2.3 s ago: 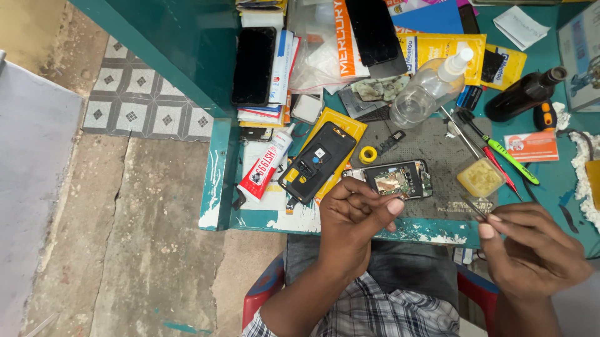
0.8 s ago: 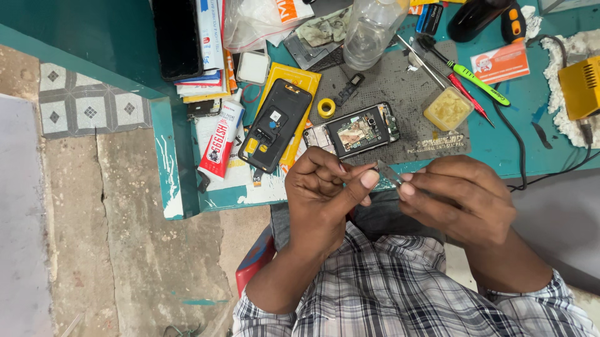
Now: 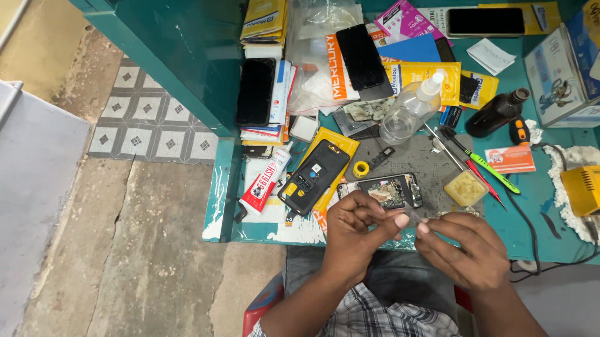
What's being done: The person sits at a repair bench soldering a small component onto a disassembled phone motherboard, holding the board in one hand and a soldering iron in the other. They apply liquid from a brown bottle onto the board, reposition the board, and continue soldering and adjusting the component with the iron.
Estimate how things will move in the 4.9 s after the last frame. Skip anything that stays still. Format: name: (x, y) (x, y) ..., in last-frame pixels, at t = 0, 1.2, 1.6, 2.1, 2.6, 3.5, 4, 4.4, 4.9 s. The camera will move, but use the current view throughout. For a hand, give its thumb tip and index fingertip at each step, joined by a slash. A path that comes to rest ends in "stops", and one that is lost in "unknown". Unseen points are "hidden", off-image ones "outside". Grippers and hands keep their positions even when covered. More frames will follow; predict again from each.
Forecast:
tiny phone component: (404, 211) (405, 209) (405, 211) (397, 210) (348, 232) (366, 221) (384, 190) hidden hidden
yellow-handled soldering iron: hidden hidden hidden hidden outside hidden hidden hidden (397, 262)
left hand: (401, 221)/(381, 213) (402, 221)/(385, 212) (400, 221)/(384, 213) (393, 219)/(376, 213) (343, 237)/(328, 231) (364, 227)/(363, 219) (383, 201)/(383, 192) (379, 201)/(379, 195) (409, 272)/(412, 256)
right hand: (419, 236)/(422, 227) (420, 234)/(425, 225) (419, 234)/(423, 227) (416, 233)/(418, 229) (512, 198)/(515, 194) unknown

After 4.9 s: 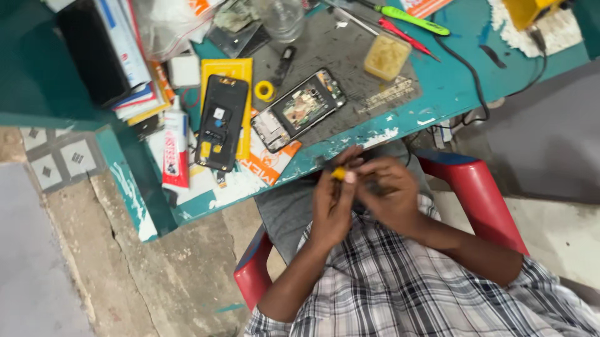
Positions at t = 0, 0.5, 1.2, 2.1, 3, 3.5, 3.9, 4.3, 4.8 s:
small steel cutter blade: hidden hidden hidden (366, 155) (369, 147) (368, 147) (376, 140) (363, 155) (401, 113)
yellow-handled soldering iron: (328, 168) (298, 177) (343, 195) (346, 193) (344, 196) (345, 193) (344, 190) (345, 190) (350, 178)
left hand: (345, 172)/(347, 152) (311, 177)/(327, 170) (343, 199)/(343, 203) (347, 198)/(344, 201) (347, 202)/(341, 201) (344, 203)/(337, 195) (340, 198)/(343, 201) (337, 192)/(351, 207) (342, 180)/(356, 193)
right hand: (349, 174)/(356, 160) (424, 59)/(425, 58) (416, 49)/(420, 47) (374, 157)/(367, 144) (377, 159)/(368, 147) (376, 158)/(370, 147) (381, 159)/(375, 148) (382, 162)/(375, 152) (386, 137)/(386, 130)

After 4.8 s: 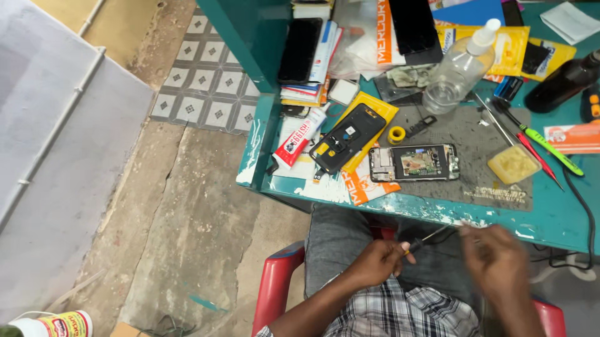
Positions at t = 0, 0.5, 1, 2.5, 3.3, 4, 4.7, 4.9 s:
tiny phone component: hidden hidden hidden hidden (484, 253) (494, 224) (431, 170) (424, 162)
small steel cutter blade: (495, 218) (563, 199) (565, 182) stops
yellow-handled soldering iron: (415, 246) (406, 240) (431, 231) (557, 210) (521, 234) (545, 214) (548, 200) (540, 208)
left hand: (409, 243)/(411, 263) (399, 247)/(411, 259) (434, 240)/(444, 247) (408, 162)/(406, 160) (476, 255)/(460, 228) (478, 235)/(480, 223) (423, 177)/(416, 166) (417, 172)/(405, 156)
right hand: (472, 230)/(474, 224) (563, 215)/(567, 211) (393, 309)/(405, 302) (563, 246)/(564, 221) (496, 266)/(529, 254) (529, 249)/(550, 238) (596, 228)/(563, 195) (586, 233)/(551, 205)

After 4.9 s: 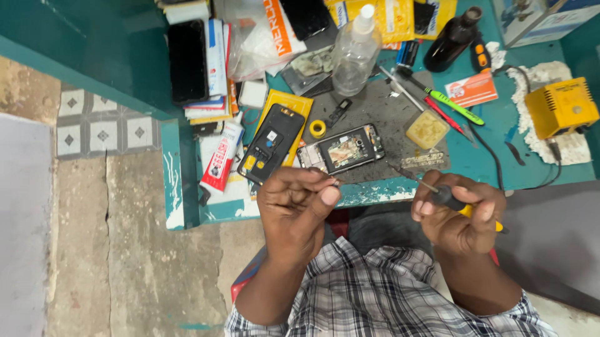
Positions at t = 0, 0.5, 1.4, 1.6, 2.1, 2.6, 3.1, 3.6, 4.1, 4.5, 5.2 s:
tiny phone component: (336, 182) (349, 185) (353, 187) (352, 186) (353, 189) (356, 189) (355, 191) (353, 192) (355, 194) (358, 195) (353, 185)
yellow-handled soldering iron: (445, 197) (430, 234) (420, 233) (423, 235) (422, 234) (422, 233) (423, 234) (423, 236) (423, 237) (422, 236) (416, 237)
left hand: (333, 193)/(316, 180) (339, 196)/(312, 187) (343, 200)/(314, 191) (342, 199)/(313, 191) (343, 201)/(314, 194) (346, 202)/(316, 194) (346, 203)/(317, 195) (344, 204)/(314, 194) (345, 204)/(316, 191) (346, 204)/(317, 192) (343, 197)/(313, 186)
right hand: (484, 212)/(453, 193) (417, 248)/(445, 237) (412, 252)/(437, 235) (415, 254)/(437, 237) (414, 254)/(439, 237) (415, 253)/(440, 237) (415, 254)/(440, 238) (415, 257)/(438, 239) (417, 257)/(440, 239) (416, 259)/(439, 239) (405, 256)/(430, 241)

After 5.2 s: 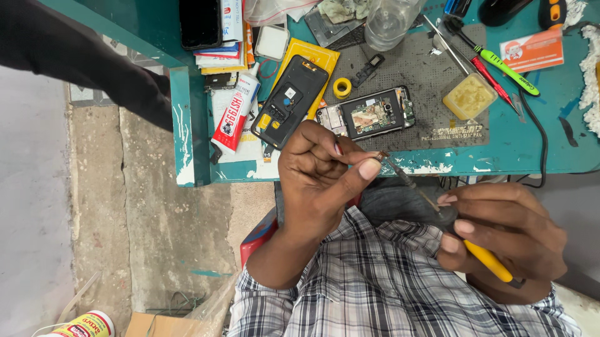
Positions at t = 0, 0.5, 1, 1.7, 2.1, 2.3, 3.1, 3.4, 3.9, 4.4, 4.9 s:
tiny phone component: (382, 154) (384, 156) (382, 155) (366, 138) (374, 147) (376, 147) (378, 148) (380, 149) (383, 151) (383, 150) (374, 148)
yellow-handled soldering iron: (446, 217) (444, 215) (443, 213) (462, 207) (451, 209) (450, 209) (448, 209) (446, 208) (446, 209) (448, 211) (450, 215)
left hand: (368, 167)/(335, 152) (372, 170)/(339, 159) (371, 168)/(337, 163) (355, 154)/(329, 144) (365, 160)/(356, 146) (369, 162)/(363, 149) (370, 163)/(366, 149) (371, 164)/(368, 149) (373, 166)/(373, 153) (370, 165)/(370, 151) (366, 161)/(356, 149)
right hand: (429, 236)/(464, 223) (427, 231)/(462, 219) (426, 230)/(461, 216) (453, 221)/(482, 213) (439, 223)/(473, 214) (434, 225)/(468, 212) (433, 219)/(465, 211) (432, 220)/(463, 211) (432, 223)/(463, 214) (435, 221)/(464, 214) (435, 226)/(467, 218)

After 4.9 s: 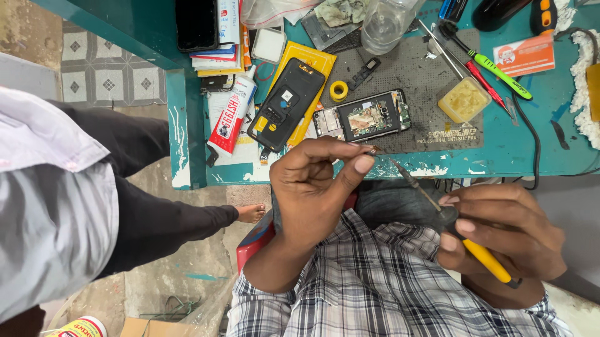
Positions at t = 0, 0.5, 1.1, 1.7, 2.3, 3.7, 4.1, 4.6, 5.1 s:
tiny phone component: (371, 150) (377, 149) (378, 150) (377, 148) (382, 146) (385, 152) (385, 154) (376, 150) (379, 151)
yellow-handled soldering iron: (447, 217) (439, 209) (440, 206) (443, 207) (451, 209) (451, 209) (448, 210) (450, 213) (443, 210)
left hand: (364, 164)/(354, 151) (367, 164)/(346, 153) (369, 164)/(345, 154) (366, 164)/(341, 151) (369, 159)/(342, 142) (372, 164)/(349, 145) (373, 167)/(348, 146) (366, 159)/(336, 140) (369, 161)/(334, 141)
right hand: (432, 228)/(464, 220) (428, 217)/(455, 211) (427, 216)/(455, 209) (433, 216)/(458, 207) (438, 222)/(471, 211) (440, 220)/(469, 211) (435, 222)/(467, 212) (437, 224)/(465, 215) (433, 220)/(463, 212)

